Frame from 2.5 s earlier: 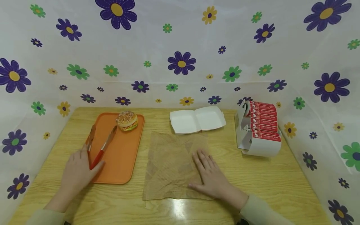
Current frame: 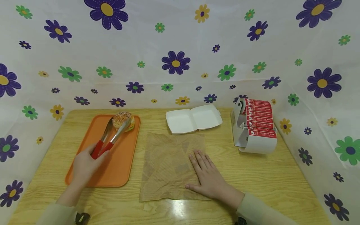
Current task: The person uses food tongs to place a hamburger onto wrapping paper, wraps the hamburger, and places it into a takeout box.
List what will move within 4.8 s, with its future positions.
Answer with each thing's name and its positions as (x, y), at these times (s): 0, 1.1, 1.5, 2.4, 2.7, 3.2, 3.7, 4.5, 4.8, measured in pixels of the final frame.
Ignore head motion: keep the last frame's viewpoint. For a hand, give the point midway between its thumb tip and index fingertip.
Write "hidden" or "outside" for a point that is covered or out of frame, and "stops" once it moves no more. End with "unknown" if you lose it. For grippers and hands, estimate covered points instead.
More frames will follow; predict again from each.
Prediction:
red-handled metal tongs: (106, 144) (134, 159) (143, 168) (151, 177) (147, 175) (128, 154) (107, 147) (103, 149) (103, 150)
sesame-bun hamburger: (124, 122) (159, 136) (169, 148) (176, 160) stops
left hand: (107, 147) (132, 162) (142, 171) (149, 179) (145, 176) (127, 157) (108, 151) (103, 153) (104, 146)

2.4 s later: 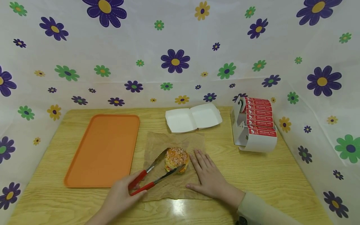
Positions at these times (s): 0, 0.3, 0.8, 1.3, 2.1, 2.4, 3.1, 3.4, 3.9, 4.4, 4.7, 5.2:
red-handled metal tongs: (151, 177) (147, 175) (127, 154) (106, 147) (102, 150) stops
left hand: (148, 180) (145, 176) (126, 157) (107, 151) (102, 153) (103, 147) (137, 133) (147, 135) (152, 134) (157, 138) (167, 143) (181, 156)

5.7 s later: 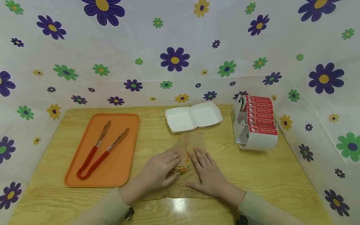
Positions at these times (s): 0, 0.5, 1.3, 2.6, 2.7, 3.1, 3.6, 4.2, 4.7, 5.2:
brown wrapping paper: (180, 176) (179, 176) (180, 176) (178, 166) (179, 166) (177, 167) (176, 167) (180, 167) (180, 168) (182, 163)
left hand: (182, 163) (178, 164) (178, 164) (175, 163) (174, 164) (173, 158) (171, 154) (178, 167) stops
right hand: (189, 166) (193, 166) (207, 183) (185, 152) (184, 149) (183, 147) (178, 147) (177, 146) (177, 145) (190, 135)

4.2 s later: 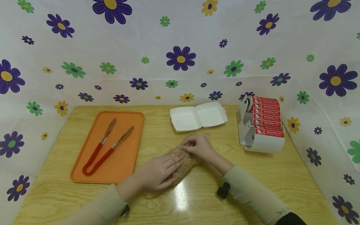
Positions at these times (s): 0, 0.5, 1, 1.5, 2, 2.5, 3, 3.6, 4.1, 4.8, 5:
right hand: (181, 146) (181, 145) (195, 135) (212, 131) (208, 133) (204, 133) (205, 132) (202, 129) (187, 140) (181, 148) (181, 149)

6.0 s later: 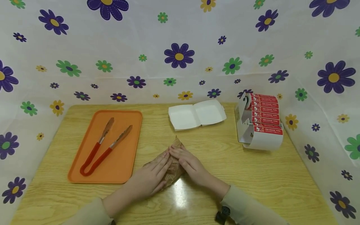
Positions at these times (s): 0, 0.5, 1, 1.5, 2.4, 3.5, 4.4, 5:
brown wrapping paper: (175, 167) (175, 167) (182, 164) (182, 163) (176, 164) (183, 158) (185, 156) (183, 154)
left hand: (171, 169) (170, 170) (178, 162) (173, 164) (162, 173) (178, 150) (184, 144) (186, 143)
right hand: (176, 153) (177, 154) (184, 148) (185, 152) (185, 154) (185, 156) (188, 152) (190, 164)

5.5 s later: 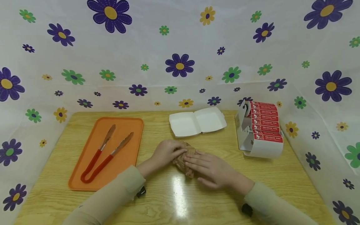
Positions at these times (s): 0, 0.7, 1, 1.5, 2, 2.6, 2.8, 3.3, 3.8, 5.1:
brown wrapping paper: (184, 159) (184, 157) (187, 158) (188, 159) (190, 160) stops
red sticker label: (268, 138) (268, 138) (268, 138) (268, 138) (268, 138) (268, 138) (268, 138) (268, 138) (261, 134) (250, 140)
left hand: (187, 149) (185, 145) (186, 160) (186, 164) (188, 166) (190, 168) stops
right hand: (192, 170) (194, 169) (194, 168) (191, 156) (194, 151) (236, 137) (253, 133) (255, 135) (254, 132) (248, 137)

